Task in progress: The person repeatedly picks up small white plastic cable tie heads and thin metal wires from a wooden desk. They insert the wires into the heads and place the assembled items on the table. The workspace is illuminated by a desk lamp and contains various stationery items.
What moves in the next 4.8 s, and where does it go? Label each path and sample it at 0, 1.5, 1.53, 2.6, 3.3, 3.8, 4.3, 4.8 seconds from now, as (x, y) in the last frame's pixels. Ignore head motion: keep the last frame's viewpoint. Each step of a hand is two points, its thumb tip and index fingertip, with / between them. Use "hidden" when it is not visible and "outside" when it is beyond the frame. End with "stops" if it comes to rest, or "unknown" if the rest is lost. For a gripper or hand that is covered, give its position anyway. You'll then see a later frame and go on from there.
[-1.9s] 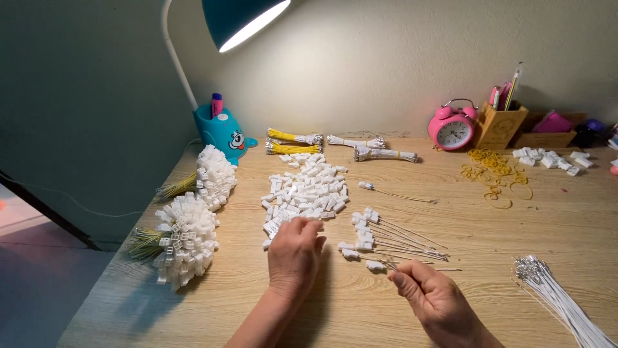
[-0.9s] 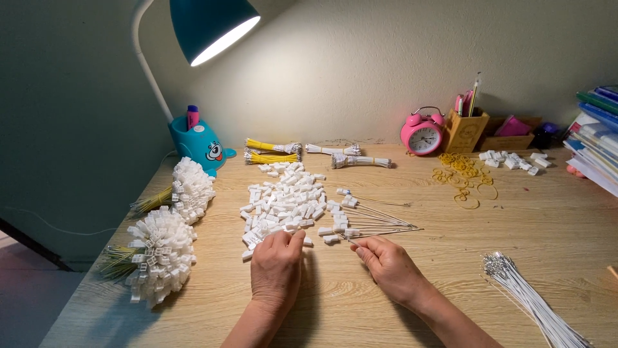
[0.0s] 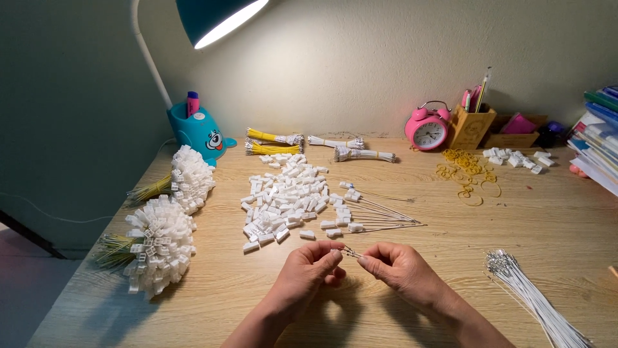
small bunch of thin white wires: (357, 255) (369, 251) (369, 251) (369, 251) (364, 254) (363, 254) (373, 235) (356, 246)
small white plastic head: hidden (337, 248) (337, 248) (340, 255) (346, 257) (347, 257) (352, 240) (352, 240)
left hand: (341, 252)/(345, 248) (330, 240)/(331, 240) (331, 240)/(332, 241) (335, 244)/(336, 254) (340, 248)/(340, 257) (342, 249)/(340, 256) (296, 241)/(304, 241) (334, 246)/(343, 242)
right hand: (360, 260)/(363, 269) (359, 259)/(365, 261) (360, 258)/(365, 261) (360, 259)/(366, 267) (355, 260)/(360, 267) (354, 259)/(358, 268) (369, 239)/(365, 234) (359, 256)/(349, 255)

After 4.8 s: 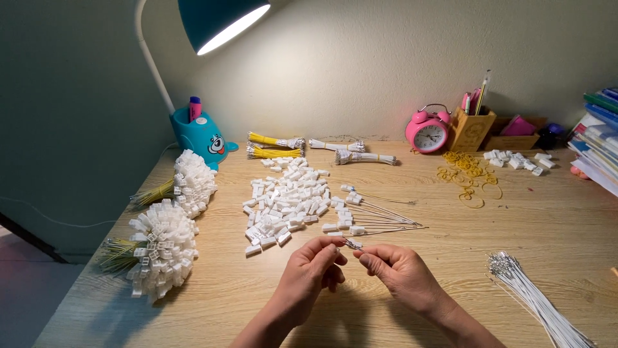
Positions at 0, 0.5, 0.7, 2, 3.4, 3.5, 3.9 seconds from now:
small bunch of thin white wires: (358, 248) (373, 248) (375, 242) (375, 252) (380, 253) stops
small white plastic head: (320, 242) (333, 251) (340, 255) (340, 251) (343, 254) stops
left hand: (336, 249)/(345, 244) (345, 250)/(348, 257) (337, 249)/(342, 243) (332, 247)/(333, 241) (342, 255)/(339, 244) stops
right hand: (361, 259)/(351, 258) (365, 253)/(362, 258) (367, 250)/(369, 260) (366, 257)/(378, 272) (367, 256)/(382, 273) stops

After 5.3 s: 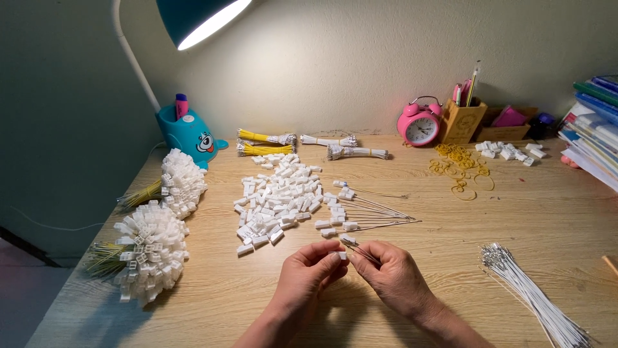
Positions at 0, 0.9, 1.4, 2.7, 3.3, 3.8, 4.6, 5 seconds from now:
small bunch of thin white wires: (361, 251) (386, 223) (361, 245) (352, 251) (363, 244) (361, 246) (367, 245) (370, 247)
left hand: (339, 256)/(338, 245) (313, 227)/(316, 215) (306, 218)/(313, 205) (338, 251)/(337, 255) (330, 247)/(335, 241) (323, 240)/(323, 241) (340, 258)/(340, 242) (341, 263)/(340, 243)
right hand: (351, 256)/(364, 272) (379, 233)/(384, 220) (358, 250)/(359, 251) (355, 254)/(353, 260) (360, 253)/(362, 257) (361, 254)/(363, 259) (363, 251)/(367, 262) (364, 255)/(372, 267)

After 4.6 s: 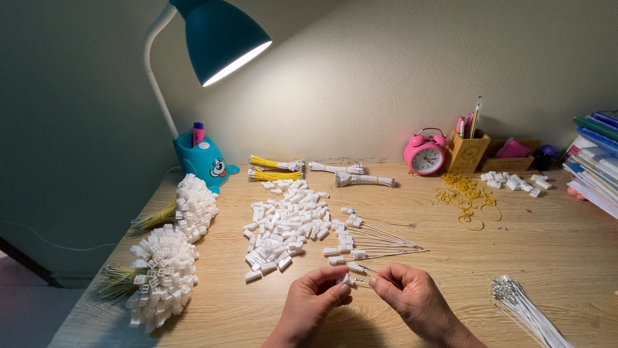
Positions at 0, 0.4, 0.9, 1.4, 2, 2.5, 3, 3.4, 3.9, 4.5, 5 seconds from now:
small bunch of thin white wires: (376, 274) (378, 276) (374, 282) (372, 280) (382, 263) (362, 278) (368, 279) (372, 281) (371, 283) stops
small white plastic head: hidden hidden hidden hidden hidden (323, 267) (340, 271) (342, 277) (346, 280) stops
left hand: (349, 287)/(349, 271) (350, 291)/(349, 272) (355, 297)/(352, 282) (355, 295)/(352, 283) (296, 259)/(311, 237) (326, 263)/(326, 250) (332, 270)/(336, 265) (333, 272)/(340, 267) (336, 275)/(343, 270) stops
right hand: (371, 280)/(376, 292) (373, 284)/(381, 297) (365, 290)/(370, 299) (364, 288)/(369, 298) (376, 275)/(379, 279) (365, 282)/(357, 278) (367, 281)/(364, 286) (376, 280)/(377, 291) (372, 286)/(374, 296) (372, 281)/(372, 284) (369, 284)/(369, 288)

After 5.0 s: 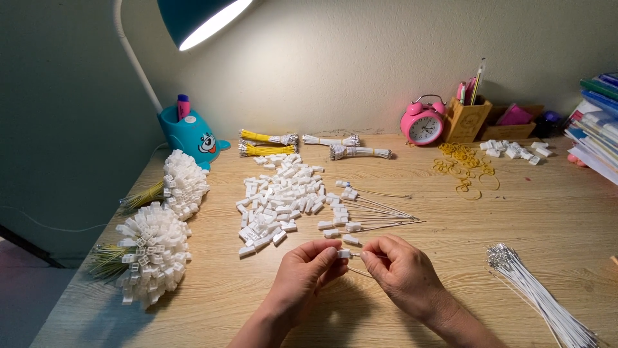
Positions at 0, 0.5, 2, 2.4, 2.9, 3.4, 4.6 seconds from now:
pile of loose white plastic heads: (282, 200) (282, 200) (276, 194) (275, 191) (258, 218) (267, 232) (267, 232)
group of wires fitted with white heads: (359, 213) (359, 213) (358, 210) (366, 207) (374, 215) stops
handful of metal-tipped white wires: hidden hidden hidden hidden hidden (530, 291) outside
left hand: (334, 249)/(340, 245) (339, 253)/(342, 248) (305, 212)/(302, 212) (340, 184)/(332, 166) (324, 224)/(319, 215) (345, 268)/(345, 247) (349, 283)/(358, 271)
right hand: (364, 256)/(365, 260) (357, 260)/(360, 266) (337, 206)/(337, 191) (365, 230)/(360, 213) (521, 263)/(514, 253) (517, 266)/(528, 279) outside/(603, 252)

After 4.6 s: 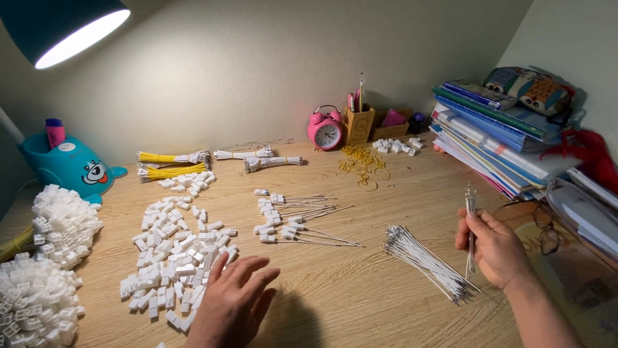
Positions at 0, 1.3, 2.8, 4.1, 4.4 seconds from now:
handful of metal-tipped white wires: (471, 227) (505, 225) (289, 251) (301, 263) (297, 267)
left hand: (270, 290)/(277, 275) (429, 295)/(420, 244) (257, 258)/(261, 247) (269, 271)/(271, 274) (272, 273)/(273, 270)
right hand: (470, 216)/(457, 215) (495, 228)/(482, 232) (287, 258)/(291, 273) (288, 271)/(294, 280) (285, 276)/(293, 285)

